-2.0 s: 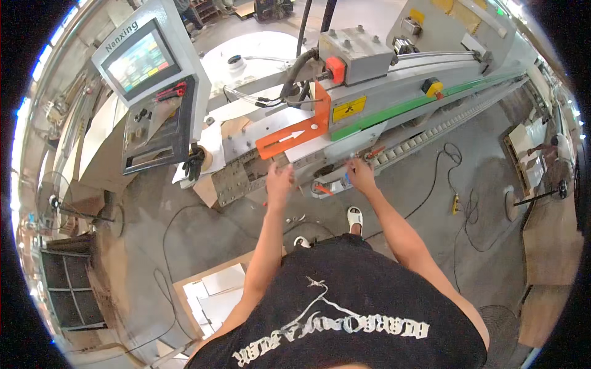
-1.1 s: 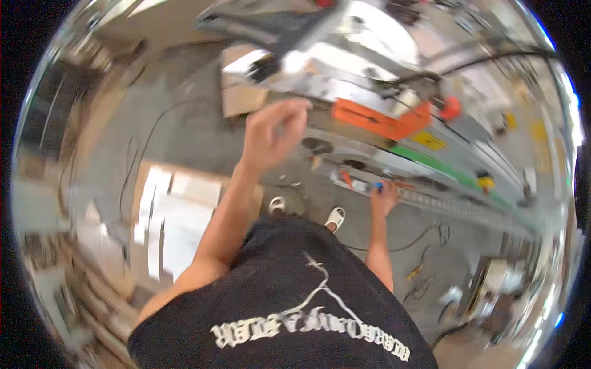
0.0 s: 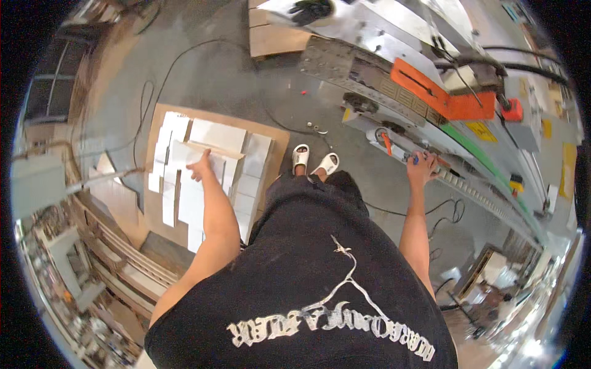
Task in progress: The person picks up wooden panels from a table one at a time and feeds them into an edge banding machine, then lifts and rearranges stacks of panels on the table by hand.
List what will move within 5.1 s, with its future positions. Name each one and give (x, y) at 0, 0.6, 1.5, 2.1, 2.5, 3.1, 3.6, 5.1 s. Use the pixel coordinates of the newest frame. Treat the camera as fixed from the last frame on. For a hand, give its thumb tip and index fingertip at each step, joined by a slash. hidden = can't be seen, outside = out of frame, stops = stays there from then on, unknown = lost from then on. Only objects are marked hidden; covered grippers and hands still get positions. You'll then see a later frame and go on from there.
white rectangular wooden panel: (208, 163) (320, 120) (369, 77) (381, 71) (414, 91) (440, 113) hidden hidden
left hand: (210, 149)/(186, 167) (289, 107)/(288, 107) (292, 69)/(284, 67) (304, 69)/(299, 64) (337, 79)/(332, 69) (391, 103)/(391, 99) (220, 130)/(219, 131) (245, 166)/(245, 167)
right hand: (412, 159)/(416, 154) (336, 177)/(341, 146) (381, 110)/(372, 110) (370, 99)/(369, 93) (395, 112)/(399, 110) (428, 143)/(431, 140) (415, 156)/(420, 153) (417, 154)/(418, 153)

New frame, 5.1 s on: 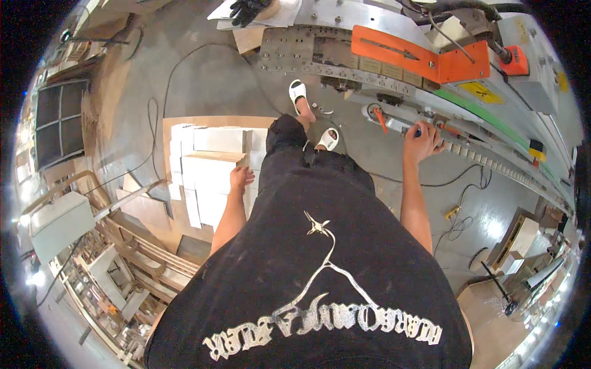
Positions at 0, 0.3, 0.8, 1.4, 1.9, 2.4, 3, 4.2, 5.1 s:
white rectangular wooden panel: (211, 171) (211, 171) (211, 171) (211, 171) (211, 171) (211, 171) (211, 171) (215, 167) (227, 122)
left hand: (247, 165)/(248, 166) (254, 163)/(255, 164) (250, 150)/(250, 153) (248, 149)/(249, 150) (251, 123)/(250, 125) (230, 143)/(216, 160) (211, 178)/(215, 180) (223, 154)/(206, 179) (223, 111)/(226, 115)
right hand: (417, 126)/(419, 124) (417, 126)/(420, 124) (419, 124)/(419, 123) (419, 124)/(420, 124) (417, 127)/(420, 127) (424, 134)/(425, 132) (427, 125)/(431, 125) (422, 124)/(426, 123) (304, 145)/(305, 121)

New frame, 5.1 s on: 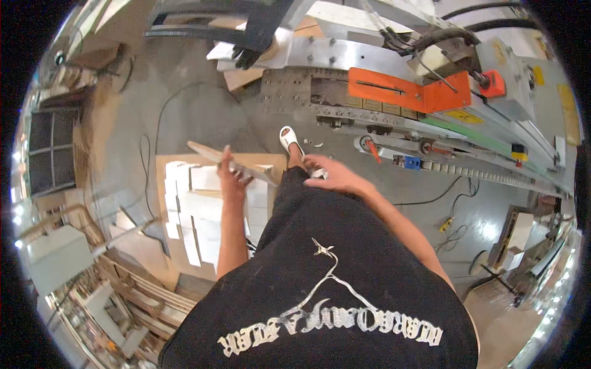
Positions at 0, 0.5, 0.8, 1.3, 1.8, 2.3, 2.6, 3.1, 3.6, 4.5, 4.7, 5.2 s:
white rectangular wooden panel: (234, 164) (296, 114) (305, 91) (318, 92) (374, 103) hidden hidden hidden hidden hidden hidden hidden
white rectangular wooden panel: (212, 205) (212, 205) (212, 205) (212, 205) (212, 205) (212, 205) (216, 205) (218, 208) (237, 140) (317, 91) (329, 91) (381, 101)
left hand: (228, 153)/(228, 156) (255, 116)/(246, 113) (264, 105)/(250, 99) (279, 104)/(271, 97) (348, 115)/(341, 102) (277, 160)/(273, 169) (223, 197)/(206, 213) (224, 206)/(208, 227) (235, 146)/(238, 140) (272, 103)/(265, 97) (287, 104)/(277, 97) (358, 118)/(350, 102)
right hand: (310, 184)/(308, 160) (325, 136)/(321, 133) (341, 135)/(333, 136) (347, 115)/(338, 112) (405, 133)/(403, 124) (400, 164)/(403, 157) (400, 163)/(401, 157) (388, 152)/(391, 145) (268, 172)/(266, 148) (346, 113)/(340, 113) (358, 114)/(350, 114) (409, 131)/(408, 123)

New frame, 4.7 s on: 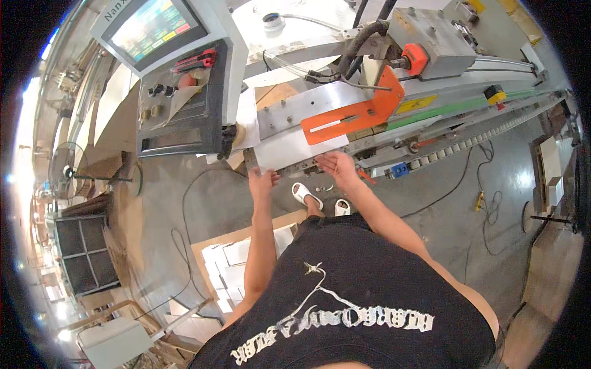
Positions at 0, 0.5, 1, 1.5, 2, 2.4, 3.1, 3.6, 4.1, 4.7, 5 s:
white rectangular wooden panel: (297, 146) (344, 131) hidden hidden hidden hidden hidden hidden hidden hidden hidden
white rectangular wooden panel: (249, 274) (249, 274) (249, 274) (249, 270) (234, 233) (273, 185) (273, 150) (330, 134) (375, 119) hidden hidden
left hand: (271, 170)/(262, 167) (332, 156)/(321, 145) (273, 226)/(271, 228) (261, 260)/(253, 283) (235, 234)/(243, 232) (238, 196)/(236, 198) (249, 172)/(244, 168) (303, 159)/(297, 154) (326, 179)/(326, 181) (266, 257)/(254, 279) (259, 262)/(249, 284)
right hand: (331, 153)/(325, 155) (382, 143)/(380, 136) (399, 166)/(401, 159) (397, 167)/(400, 162) (301, 212)/(296, 188) (304, 191)/(304, 189) (297, 158)/(294, 159) (362, 139)/(356, 138) (401, 160)/(404, 153) (402, 157)/(405, 153) (395, 158)/(397, 153)

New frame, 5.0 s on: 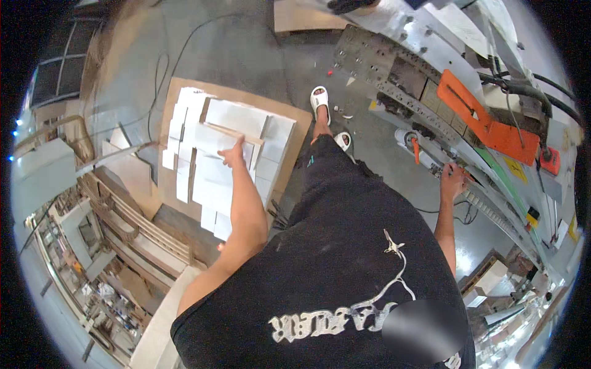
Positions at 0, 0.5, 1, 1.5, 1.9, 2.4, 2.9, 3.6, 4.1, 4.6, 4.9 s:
white rectangular wooden panel: (227, 147) (324, 88) (427, 92) (449, 95) (468, 112) (495, 149) hidden hidden hidden hidden hidden
white rectangular wooden panel: hidden (229, 148) (229, 148) (229, 148) (229, 148) (229, 148) (229, 148) (225, 142) (283, 105) (404, 84) (407, 70)
left hand: (244, 138)/(216, 153) (276, 90)/(287, 84) (304, 44)/(299, 41) (336, 57)/(333, 51) (354, 64)/(350, 57) (414, 104)/(412, 92) (380, 129)/(380, 130) (249, 135)/(225, 154) (272, 102)/(271, 101) (311, 46)/(303, 41) (329, 56)/(324, 50)
right hand: (447, 164)/(450, 163) (318, 132)/(315, 104) (408, 110)/(398, 103) (415, 95)/(411, 89) (424, 115)/(423, 107) (455, 146)/(455, 138) (444, 177)/(454, 172) (447, 175)/(451, 170) (325, 140)/(325, 116) (408, 109)/(398, 108) (416, 118)/(404, 114)

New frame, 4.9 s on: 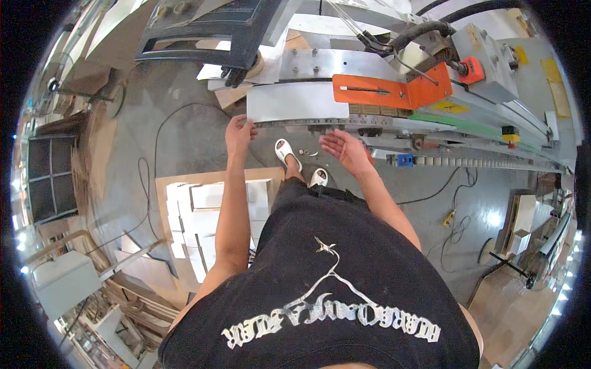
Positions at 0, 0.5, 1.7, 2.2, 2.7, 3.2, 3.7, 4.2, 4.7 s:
white rectangular wooden panel: (295, 101) (321, 98) hidden hidden hidden hidden hidden hidden hidden
white rectangular wooden panel: (214, 221) (214, 221) (214, 221) (217, 218) (206, 183) (270, 140) (304, 104) (340, 101) (379, 107)
left hand: (251, 120)/(247, 116) (271, 113)/(266, 112) (257, 199)/(256, 208) (236, 208)/(220, 230) (206, 190)/(213, 184) (218, 140)/(211, 143) (251, 120)/(248, 117) (281, 114)/(280, 109) (354, 117)/(355, 115)
right hand: (339, 129)/(330, 132) (350, 120)/(344, 118) (400, 155)/(405, 148) (406, 157)/(409, 151) (306, 168)/(311, 151) (303, 151)/(301, 150) (334, 135)/(329, 131) (362, 122)/(358, 117) (411, 133)/(412, 126)

